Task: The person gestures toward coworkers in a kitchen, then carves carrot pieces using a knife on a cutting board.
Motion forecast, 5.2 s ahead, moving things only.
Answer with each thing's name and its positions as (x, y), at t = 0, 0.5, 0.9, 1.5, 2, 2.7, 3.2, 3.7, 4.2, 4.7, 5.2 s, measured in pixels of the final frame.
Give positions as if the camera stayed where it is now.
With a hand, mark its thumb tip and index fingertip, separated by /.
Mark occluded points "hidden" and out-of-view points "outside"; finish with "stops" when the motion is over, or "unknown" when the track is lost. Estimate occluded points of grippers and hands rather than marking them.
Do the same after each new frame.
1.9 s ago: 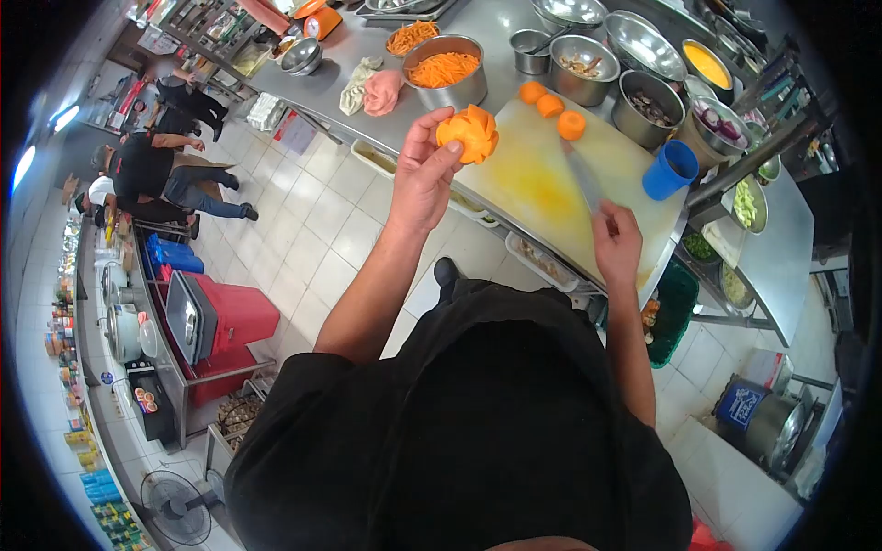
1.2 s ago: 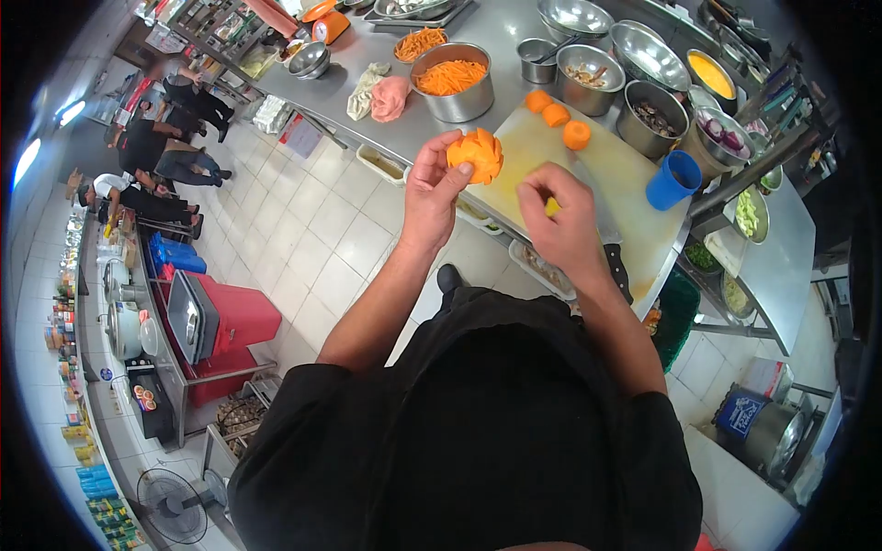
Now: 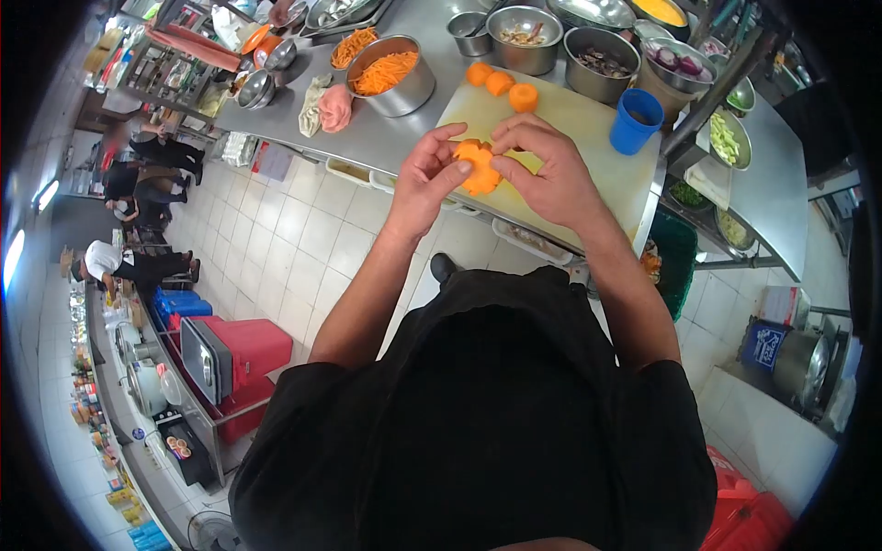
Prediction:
flower-carved carrot piece: (477, 167) (461, 167) (464, 165) (458, 163) (555, 175) (569, 171) (535, 186) (529, 194) (527, 194) stops
left hand: (467, 164)/(464, 127) (448, 160)/(447, 131) (445, 159)/(450, 136) (406, 157)/(428, 144) (409, 204)/(414, 194) (429, 286)/(427, 285) (418, 289)/(415, 287) stops
right hand: (500, 162)/(499, 144) (526, 165)/(527, 160) (458, 189)/(459, 142) (447, 183)/(455, 141) (545, 185)/(553, 155) (555, 180)/(570, 153) (522, 194)/(540, 165) (517, 202)/(533, 177) stops

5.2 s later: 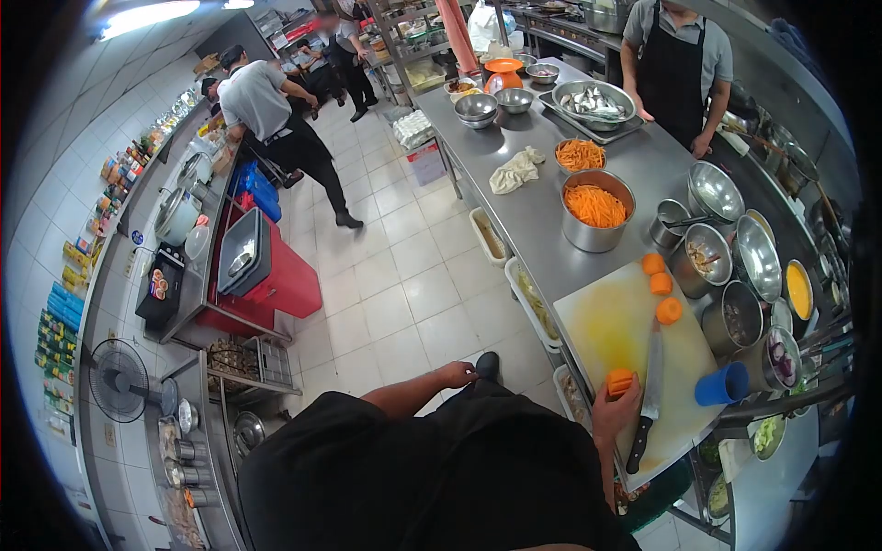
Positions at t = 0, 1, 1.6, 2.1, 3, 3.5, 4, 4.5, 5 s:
flower-carved carrot piece: (620, 382) (620, 382) (619, 381) (631, 336) (627, 319) stops
off-white cloth: (515, 171) (515, 171) (515, 171) (515, 171) (515, 171) (514, 170) (537, 249) (559, 256) (559, 262)
left hand: (479, 378)/(474, 374) (480, 382)/(478, 369) (467, 386)/(464, 378) (460, 329)/(458, 323) (420, 320)/(417, 318) (410, 361)/(404, 360) (430, 315)/(427, 315) (440, 335)/(437, 332) (433, 299)/(428, 285)
right hand: (609, 384)/(636, 373) (609, 385)/(636, 374) (608, 385)/(636, 373) (619, 339)/(648, 331) (510, 202)/(522, 185) (500, 177)/(510, 164) (524, 263)/(534, 244) (552, 264)/(570, 241) (546, 272)/(566, 250)

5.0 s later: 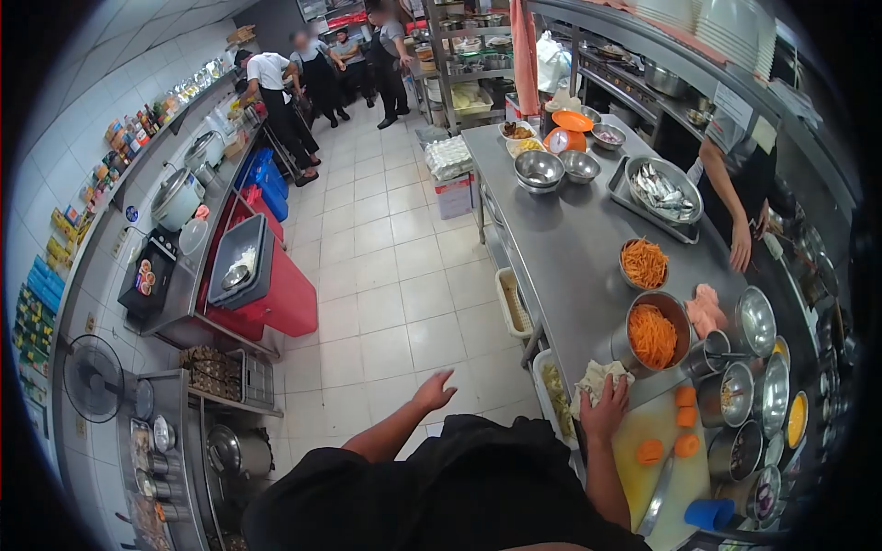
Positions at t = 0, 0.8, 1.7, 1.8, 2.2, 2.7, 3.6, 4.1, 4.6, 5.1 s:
left hand: (455, 390)/(451, 371) (419, 450)/(421, 441) (446, 400)/(450, 368) (442, 399)/(442, 366) (438, 408)/(433, 375) (443, 417)/(441, 386) (442, 424)/(442, 394) (442, 424)/(441, 394) (449, 425)/(454, 397) (479, 440)/(484, 413)
right hand: (587, 395)/(612, 376) (588, 395)/(611, 377) (588, 395)/(612, 378) (588, 395)/(612, 378) (588, 394)/(612, 377) (589, 395)/(612, 377) (590, 395)/(612, 377) (589, 393)/(612, 377) (589, 394)/(611, 379) (615, 486)/(640, 474)

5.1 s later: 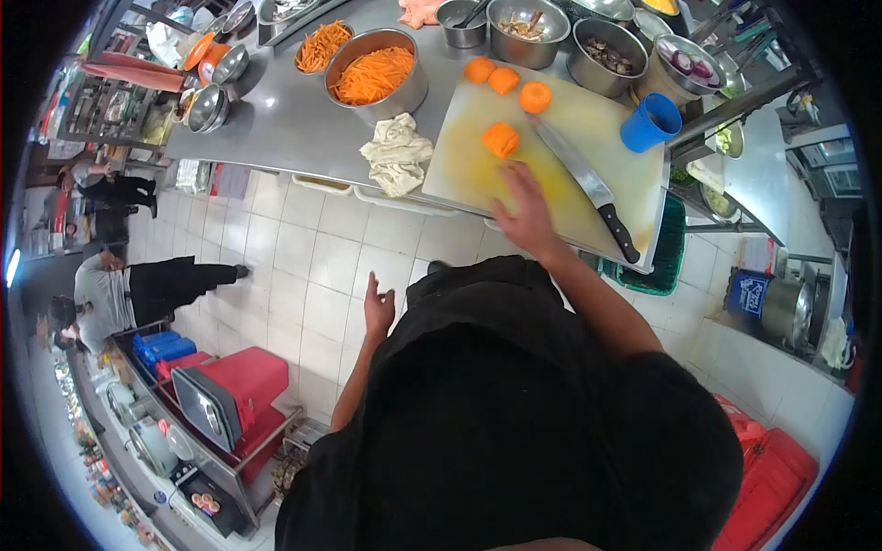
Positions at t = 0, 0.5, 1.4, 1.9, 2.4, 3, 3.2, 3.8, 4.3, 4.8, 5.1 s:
flower-carved carrot piece: (500, 139) (500, 139) (495, 132) (478, 123) (470, 125) stops
black-handled chef's knife: (593, 186) (588, 183) (583, 180) (596, 193) (623, 224) (632, 238) (631, 231) (614, 225) (627, 231) (504, 141) (445, 114)
thick round carrot chunk: (535, 98) (535, 98) (535, 98) (535, 98) (535, 98) (539, 99) (541, 118) (516, 166) stops
left hand: (391, 291)/(369, 272) (488, 196)/(466, 159) (501, 148)/(487, 113) (480, 137)/(472, 109) (531, 123)/(517, 86) (538, 94)/(529, 88) (521, 112)/(543, 109) (508, 163)/(509, 149) (532, 184)/(526, 153) (484, 122)/(470, 81) (380, 80)/(368, 58)
right hand: (495, 202)/(500, 169) (606, 228)/(612, 201) (609, 235)/(611, 205) (620, 236)/(624, 205) (641, 269)/(646, 243) (641, 280)/(648, 276) (639, 271)/(645, 266) (626, 258)/(628, 243) (633, 261)/(628, 255) (519, 162)/(515, 160) (461, 134)/(459, 137)

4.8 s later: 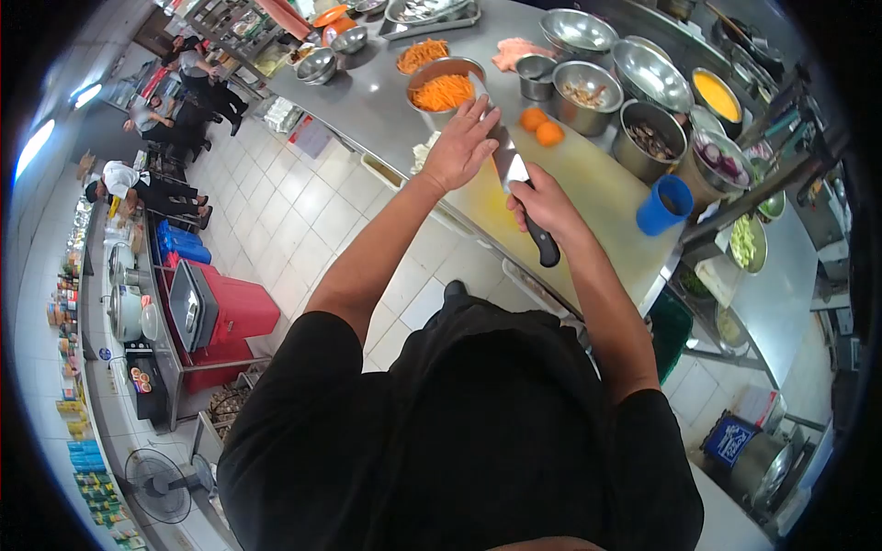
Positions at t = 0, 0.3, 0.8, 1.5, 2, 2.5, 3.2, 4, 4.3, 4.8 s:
black-handled chef's knife: (513, 171) (469, 131) (531, 154) (594, 271) (595, 268) (602, 267) (603, 269) (608, 267) stops
thick round carrot chunk: (529, 204) (524, 201) (517, 196) (535, 208) (546, 211) (549, 212) (548, 211) (593, 172) stops
wedge-shaped carrot piece: (549, 134) (549, 134) (549, 134) (549, 134) (549, 134) (549, 134) (549, 134) (549, 134) (555, 134) (554, 171)
left hand: (495, 145)/(496, 111) (438, 93)/(440, 74) (429, 125)/(430, 107) (535, 224)/(528, 191) (543, 227)/(539, 194) (547, 229)/(545, 195) (513, 239)/(520, 218) (589, 185)/(588, 157) (559, 142)/(560, 118) (558, 170)/(553, 157)
right hand: (513, 186)/(513, 186) (473, 148)/(473, 151) (532, 203)/(545, 175) (589, 297)/(597, 283) (594, 303)/(594, 290) (597, 295)/(606, 269) (597, 293)/(608, 267) stops

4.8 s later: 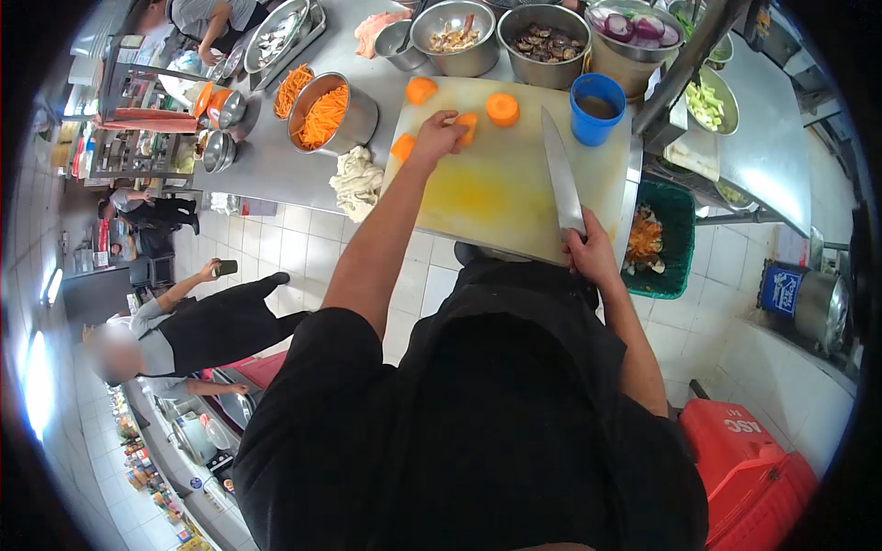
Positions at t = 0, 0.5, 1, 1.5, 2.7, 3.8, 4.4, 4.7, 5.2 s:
black-handled chef's knife: (566, 200) (564, 205) (563, 203) (563, 203) (561, 204) (557, 212) (550, 222) (548, 232) (545, 234)
wedge-shaped carrot piece: (466, 129) (470, 154) (475, 158) (488, 173) (487, 187) (493, 192) stops
left hand: (466, 129)/(458, 117) (461, 156)/(458, 146) (470, 162)/(469, 152) (483, 170)/(480, 159) (482, 191)/(479, 181) (494, 208)/(484, 192) (496, 210)/(487, 190) (495, 213)/(497, 186) (497, 213)/(497, 187)
right hand: (570, 232)/(571, 205) (567, 234)/(566, 207) (567, 235)/(567, 207) (569, 234)/(566, 208) (566, 235)/(564, 208) (564, 237)/(566, 199) (558, 243)/(558, 205) (555, 258)/(555, 214) (556, 261)/(551, 218)

